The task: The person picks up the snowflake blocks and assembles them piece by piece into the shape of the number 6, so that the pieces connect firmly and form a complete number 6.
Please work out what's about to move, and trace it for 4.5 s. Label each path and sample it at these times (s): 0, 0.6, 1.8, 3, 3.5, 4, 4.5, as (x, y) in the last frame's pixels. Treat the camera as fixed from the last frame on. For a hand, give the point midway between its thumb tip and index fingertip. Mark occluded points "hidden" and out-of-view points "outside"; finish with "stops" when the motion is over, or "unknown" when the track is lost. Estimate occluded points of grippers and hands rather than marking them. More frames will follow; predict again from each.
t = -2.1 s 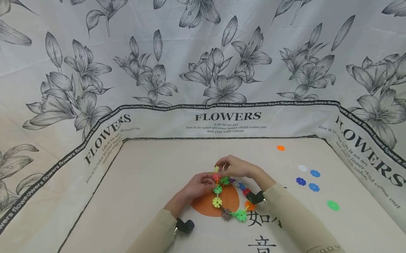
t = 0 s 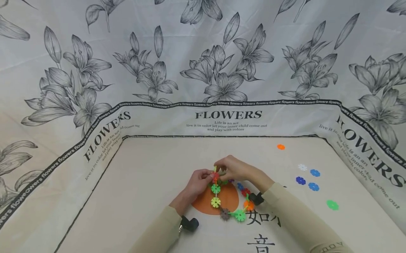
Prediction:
orange snowflake block: (281, 147) (281, 147) (281, 147) (239, 151) (220, 161) (216, 162) (214, 163)
right hand: (223, 176) (223, 176) (277, 144) (247, 148) (227, 158) (223, 159) (223, 161)

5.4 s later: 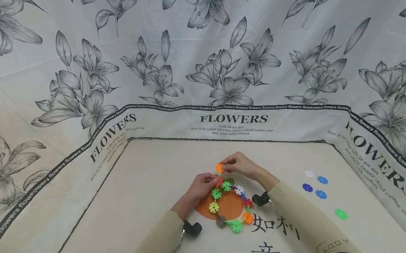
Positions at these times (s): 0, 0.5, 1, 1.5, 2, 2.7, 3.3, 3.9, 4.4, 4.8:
white snowflake block: (310, 174) (310, 174) (310, 174) (310, 174) (310, 174) (310, 173) (284, 163) (246, 164) (229, 163) (223, 165)
left hand: (225, 179) (225, 179) (223, 174) (222, 170) stops
right hand: (227, 166) (227, 167) (227, 167) (230, 168) (288, 163) (318, 173) (286, 163) (252, 164) (233, 164) (228, 164)

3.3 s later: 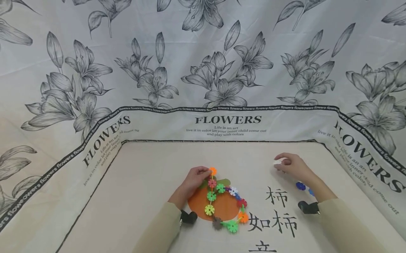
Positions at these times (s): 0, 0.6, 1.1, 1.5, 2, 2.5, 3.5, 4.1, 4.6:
white snowflake block: (278, 162) (241, 164) (224, 163) (219, 165) (218, 166) (217, 166) stops
right hand: (280, 162) (247, 164) (229, 164) (224, 165) (223, 166) (223, 166) (222, 168) (260, 171) (301, 179)

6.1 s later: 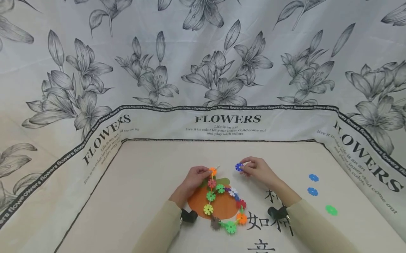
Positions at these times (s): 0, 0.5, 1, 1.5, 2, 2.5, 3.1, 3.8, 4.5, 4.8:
dark blue snowflake block: (239, 167) (225, 164) (222, 165) stops
light blue snowflake block: (313, 178) (313, 178) (313, 178) (313, 178) (313, 178) (313, 178) (313, 178) (313, 177) (309, 175) (288, 169)
right hand: (247, 165) (233, 162) (230, 164) (229, 164) (250, 170) (276, 168) (309, 172) (321, 177) (316, 175) (293, 170)

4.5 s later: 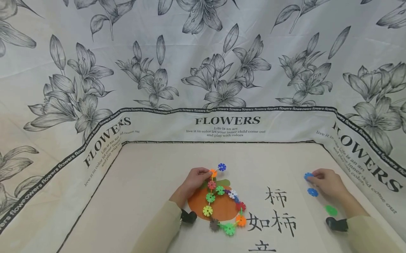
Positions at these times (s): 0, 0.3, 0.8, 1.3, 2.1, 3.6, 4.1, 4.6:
light blue snowflake block: (308, 176) (288, 170) (253, 169) (234, 168) (229, 168) (221, 171) stops
right hand: (315, 175) (293, 171) (259, 171) (241, 171) (235, 170) (230, 171) (273, 173) (313, 185)

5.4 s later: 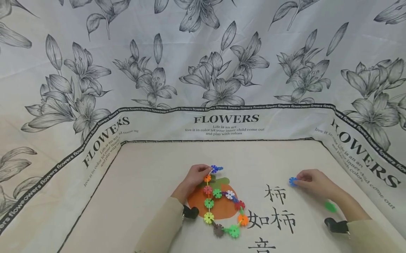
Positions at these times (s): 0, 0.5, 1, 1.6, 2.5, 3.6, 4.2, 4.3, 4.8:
light blue snowflake block: (293, 181) (250, 170) (230, 169) (225, 168) (225, 167) (228, 171) stops
right hand: (298, 182) (255, 169) (237, 167) (233, 166) (232, 166) (235, 170) (255, 172) (267, 174) (325, 188)

